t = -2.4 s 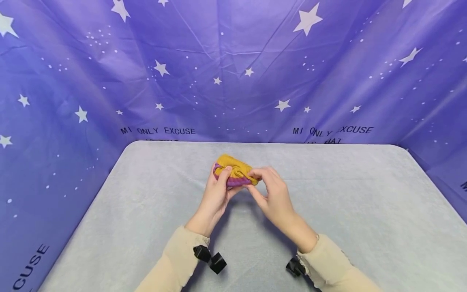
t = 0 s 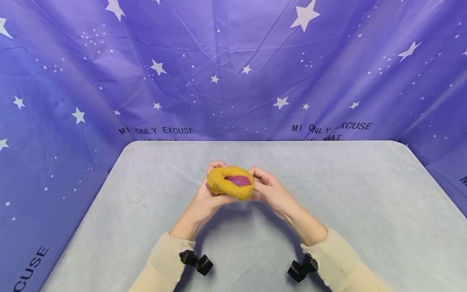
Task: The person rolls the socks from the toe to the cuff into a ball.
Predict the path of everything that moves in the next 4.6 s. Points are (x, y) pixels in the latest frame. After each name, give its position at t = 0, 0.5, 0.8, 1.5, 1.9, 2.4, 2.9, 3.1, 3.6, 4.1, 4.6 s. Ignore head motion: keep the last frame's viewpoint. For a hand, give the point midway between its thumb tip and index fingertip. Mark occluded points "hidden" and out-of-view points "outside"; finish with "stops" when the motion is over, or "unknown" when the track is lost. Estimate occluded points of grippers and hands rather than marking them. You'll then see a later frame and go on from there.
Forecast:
yellow and purple rolled socks: (231, 182) (239, 195) (242, 191) (246, 186) (247, 188) (244, 193) (248, 197) (249, 192) (253, 185) (250, 192) (252, 192)
left hand: (236, 185) (242, 197) (242, 187) (233, 187) (226, 181) (228, 177) (234, 183) (233, 181) (239, 182) (234, 183) (241, 184)
right hand: (249, 182) (244, 183) (247, 179) (250, 179) (251, 181) (250, 189) (251, 191) (255, 188) (257, 182) (253, 189) (254, 192)

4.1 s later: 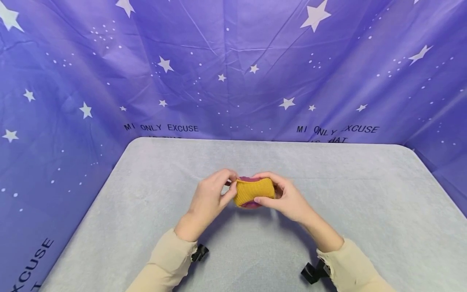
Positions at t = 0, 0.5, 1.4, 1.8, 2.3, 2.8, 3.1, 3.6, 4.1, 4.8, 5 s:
yellow and purple rolled socks: (255, 192) (257, 192) (254, 186) (260, 180) (257, 180) (265, 173) (264, 173) (259, 171) (263, 173) (255, 177) (250, 178)
left hand: (239, 183) (245, 183) (249, 183) (250, 180) (247, 177) (249, 184) (254, 185) (249, 179) (252, 188) (247, 177) (250, 176)
right hand: (257, 189) (258, 192) (265, 177) (264, 180) (261, 180) (273, 171) (271, 171) (263, 175) (269, 174) (261, 178) (255, 179)

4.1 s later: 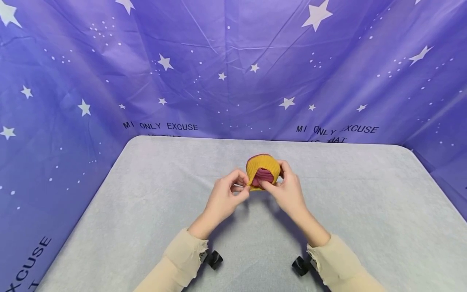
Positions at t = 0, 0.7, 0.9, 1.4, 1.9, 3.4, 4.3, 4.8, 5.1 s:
yellow and purple rolled socks: (263, 172) (255, 177) (250, 177) (242, 176) (240, 175) (244, 175) (240, 173) (249, 175) (252, 178)
left hand: (252, 188) (247, 176) (249, 175) (245, 175) (240, 171) (246, 175) (241, 169) (243, 176) (251, 176)
right hand: (268, 173) (261, 178) (255, 179) (260, 184) (258, 194) (259, 182) (255, 196) (264, 186) (268, 179)

